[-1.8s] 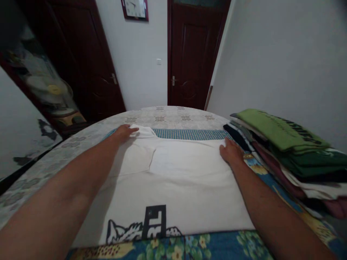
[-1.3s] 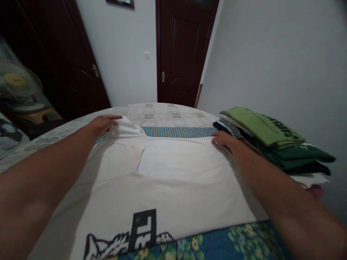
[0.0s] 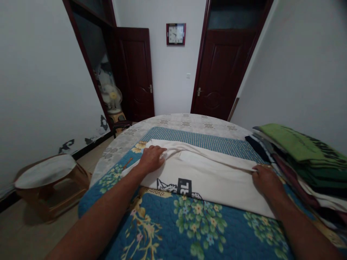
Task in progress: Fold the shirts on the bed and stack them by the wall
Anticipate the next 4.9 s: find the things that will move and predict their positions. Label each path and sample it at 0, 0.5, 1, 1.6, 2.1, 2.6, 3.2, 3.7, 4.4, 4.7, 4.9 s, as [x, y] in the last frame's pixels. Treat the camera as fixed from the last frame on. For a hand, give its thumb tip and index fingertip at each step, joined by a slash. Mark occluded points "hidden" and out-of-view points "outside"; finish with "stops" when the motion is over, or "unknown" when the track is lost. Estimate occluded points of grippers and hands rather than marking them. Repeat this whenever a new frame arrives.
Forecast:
white T-shirt with black print: [198, 173] [199, 173] [198, 174] [198, 174] [198, 173] [196, 173] [198, 173] [196, 171] [206, 171] [203, 170] [204, 167]
left hand: [163, 160]/[166, 151] [163, 156]/[166, 150] [170, 163]/[173, 155] [161, 155]/[167, 151] [156, 158]/[160, 158] [160, 152]/[155, 163] [161, 168]/[166, 166] [174, 163]/[170, 167] [174, 159]/[169, 166] [174, 167]/[167, 172] [164, 153]/[163, 154]
right hand: [256, 173]/[253, 170] [255, 171]/[252, 169] [255, 172]/[252, 170] [257, 167]/[254, 165] [262, 169]/[256, 166] [259, 168]/[258, 171] [261, 173]/[256, 170] [214, 166]/[210, 161] [186, 156]/[185, 158] [184, 158]/[184, 160] [185, 159]/[184, 160]

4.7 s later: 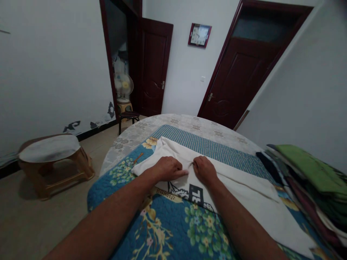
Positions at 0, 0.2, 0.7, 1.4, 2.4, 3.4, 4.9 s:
white T-shirt with black print: [217, 179] [216, 176] [214, 177] [213, 177] [198, 174] stops
left hand: [188, 171]/[179, 174] [178, 154]/[176, 155] [164, 147]/[165, 143] [160, 143]/[163, 140] [184, 152]/[179, 144] [181, 149]/[174, 142] [183, 150]/[174, 142]
right hand: [195, 163]/[195, 165] [196, 164]/[195, 164] [196, 164]/[194, 164] [196, 164]/[195, 164] [219, 166]/[224, 162] [260, 179]/[259, 175] unknown

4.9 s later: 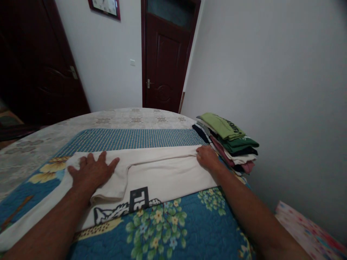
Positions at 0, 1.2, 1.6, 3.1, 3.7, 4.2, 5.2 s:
white T-shirt with black print: [145, 173] [145, 177] [146, 175] [145, 177] [142, 177] [131, 178] [123, 179]
left hand: [117, 158]/[104, 153] [128, 165]/[123, 153] [130, 168]/[126, 156] [122, 175]/[124, 175] [121, 176]/[124, 175] [122, 176]/[124, 175] [138, 179]/[143, 166]

